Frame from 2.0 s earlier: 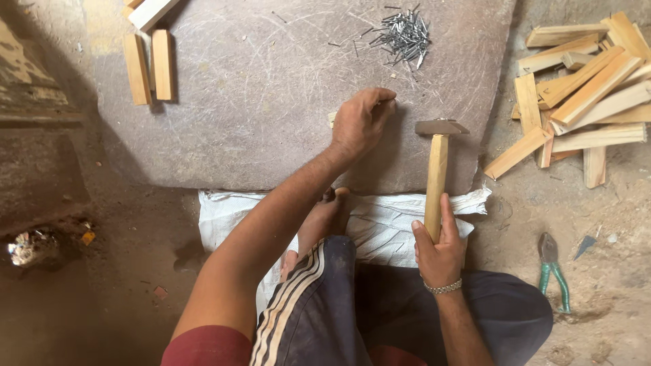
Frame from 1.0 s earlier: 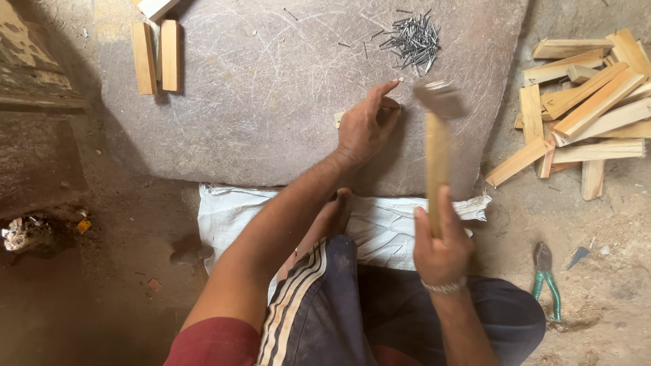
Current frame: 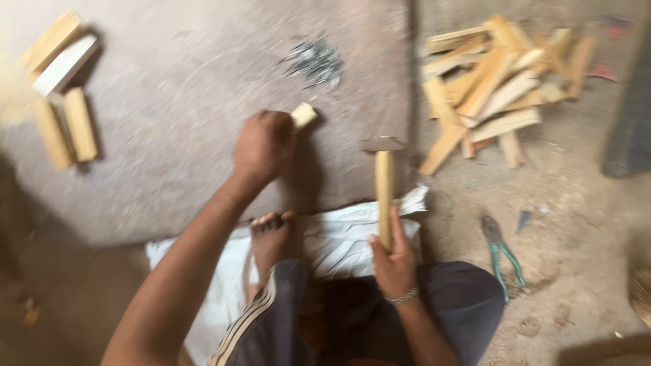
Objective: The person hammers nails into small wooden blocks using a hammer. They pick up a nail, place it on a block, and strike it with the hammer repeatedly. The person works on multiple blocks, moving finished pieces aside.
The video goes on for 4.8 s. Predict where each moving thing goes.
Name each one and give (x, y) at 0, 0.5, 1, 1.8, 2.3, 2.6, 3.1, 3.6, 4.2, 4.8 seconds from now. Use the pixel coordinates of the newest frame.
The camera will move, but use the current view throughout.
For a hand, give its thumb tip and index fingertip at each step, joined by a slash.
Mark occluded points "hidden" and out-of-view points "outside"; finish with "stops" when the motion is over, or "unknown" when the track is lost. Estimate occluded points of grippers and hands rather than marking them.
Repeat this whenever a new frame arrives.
wooden-handled hammer: (384, 188) (381, 189) (382, 188) (381, 180) (377, 186) (376, 185) (381, 180) (386, 175) (421, 184) (421, 184)
pale wooden block: (295, 120) (581, 94) stops
golden wooden block: (80, 124) (80, 124) (82, 109) (308, 135) stops
left hand: (288, 132)/(288, 122) (349, 138)/(337, 105) (107, 121)/(83, 123) (302, 145)/(301, 140) (299, 97)/(298, 103) (304, 95)/(297, 92) (294, 91)/(282, 87) (319, 72)/(309, 73) (437, 123)/(424, 72) (497, 111)/(463, 79)
right hand: (370, 240)/(394, 214) (367, 236)/(387, 206) (374, 227)/(398, 196) (369, 228)/(391, 198) (364, 230)/(386, 200) (359, 233)/(381, 201) (363, 228)/(387, 199) (352, 215)/(374, 186) (499, 168)/(534, 153) (479, 135)/(509, 117)

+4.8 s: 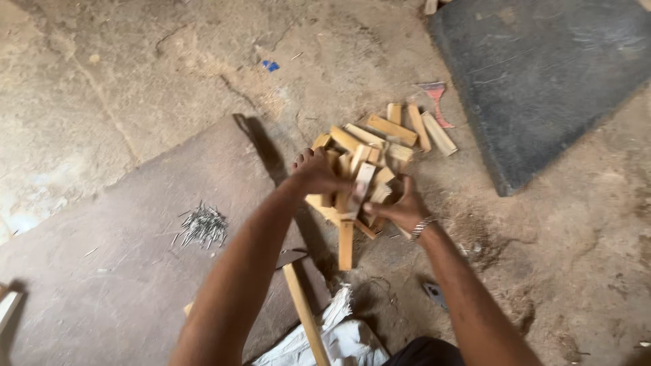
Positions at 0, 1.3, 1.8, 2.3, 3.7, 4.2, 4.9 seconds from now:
large bunch of wooden blocks: (356, 178) (353, 189) (517, 76) (507, 80) stops
small bunch of wooden blocks: (399, 126) (399, 126) (399, 126) (399, 126) (373, 117) (394, 123) (508, 66)
reddish wooden block: hidden hidden (396, 184) (396, 184) (396, 184) (396, 184) (387, 193)
thin wooden block: hidden hidden (503, 196) (481, 202) hidden hidden hidden
left hand: (361, 189)/(340, 170) (364, 195)/(336, 164) (526, 37)/(496, 18) (333, 188)/(351, 168) (370, 115)/(356, 103) (402, 128)/(369, 114) (295, 337)/(299, 333)
right hand: (365, 211)/(393, 175) (355, 213)/(378, 168) (542, 124)/(552, 97) (492, 208)/(484, 191) (380, 145)/(385, 96) (399, 159)/(406, 114) (403, 192)/(388, 183)

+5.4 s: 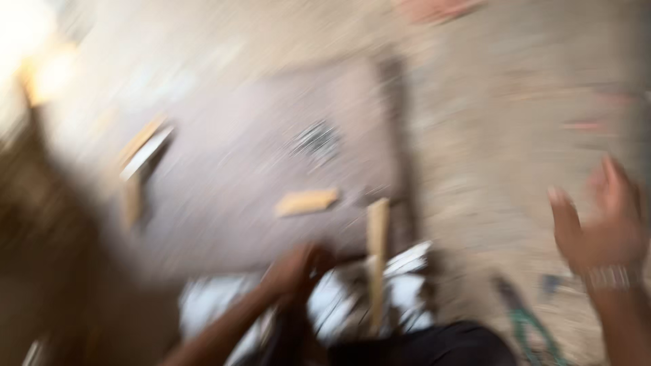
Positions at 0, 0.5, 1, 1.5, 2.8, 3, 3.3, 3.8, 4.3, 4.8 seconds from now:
wooden-handled hammer: (377, 254) (407, 227) (397, 226) (400, 225) (378, 237) (374, 235) (368, 234) (330, 211) (330, 213) (369, 240)
golden wooden block: (307, 202) (307, 202) (307, 202) (307, 202) (320, 190) (319, 190) (320, 189) (321, 191) (325, 194) (319, 194)
left hand: (331, 267)/(330, 257) (188, 175)/(165, 175) (260, 172)/(257, 167) (324, 145)/(318, 147) (348, 184)/(351, 179) (347, 182)/(350, 178) (349, 184)/(351, 179) (355, 191)/(341, 164) (344, 200)/(333, 161) (340, 184)/(334, 169)
right hand: (556, 198)/(598, 174) (413, 286)/(437, 269) (407, 267)/(406, 271) (411, 270)/(408, 272) (407, 275)/(394, 271) (407, 271)/(391, 265) (404, 271)/(400, 252) (376, 268)/(389, 239) (377, 263)/(388, 241) (403, 288)/(419, 261)

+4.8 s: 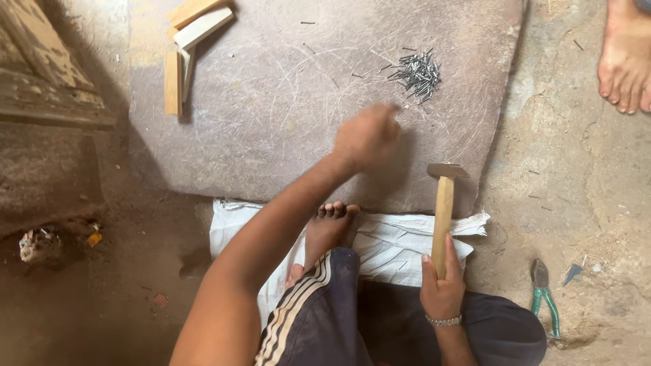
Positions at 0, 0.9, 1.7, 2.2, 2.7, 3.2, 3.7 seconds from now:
wooden-handled hammer: (442, 217) (446, 211) (415, 188) (435, 207) (429, 203) (416, 165) (437, 180)
golden wooden block: (368, 132) (388, 138) (373, 138) (369, 130) (366, 133) (366, 131) (373, 132)
left hand: (396, 129)/(393, 108) (410, 98)/(406, 100) (387, 139)/(390, 130) (393, 123)/(397, 117) (396, 126)/(395, 123) (396, 131)/(387, 93) (384, 133)/(387, 99)
right hand: (425, 256)/(449, 235) (423, 252)/(450, 231) (402, 231)/(424, 206) (416, 250)/(442, 228) (417, 244)/(443, 217) (412, 218)/(432, 191) (422, 226)/(446, 202)

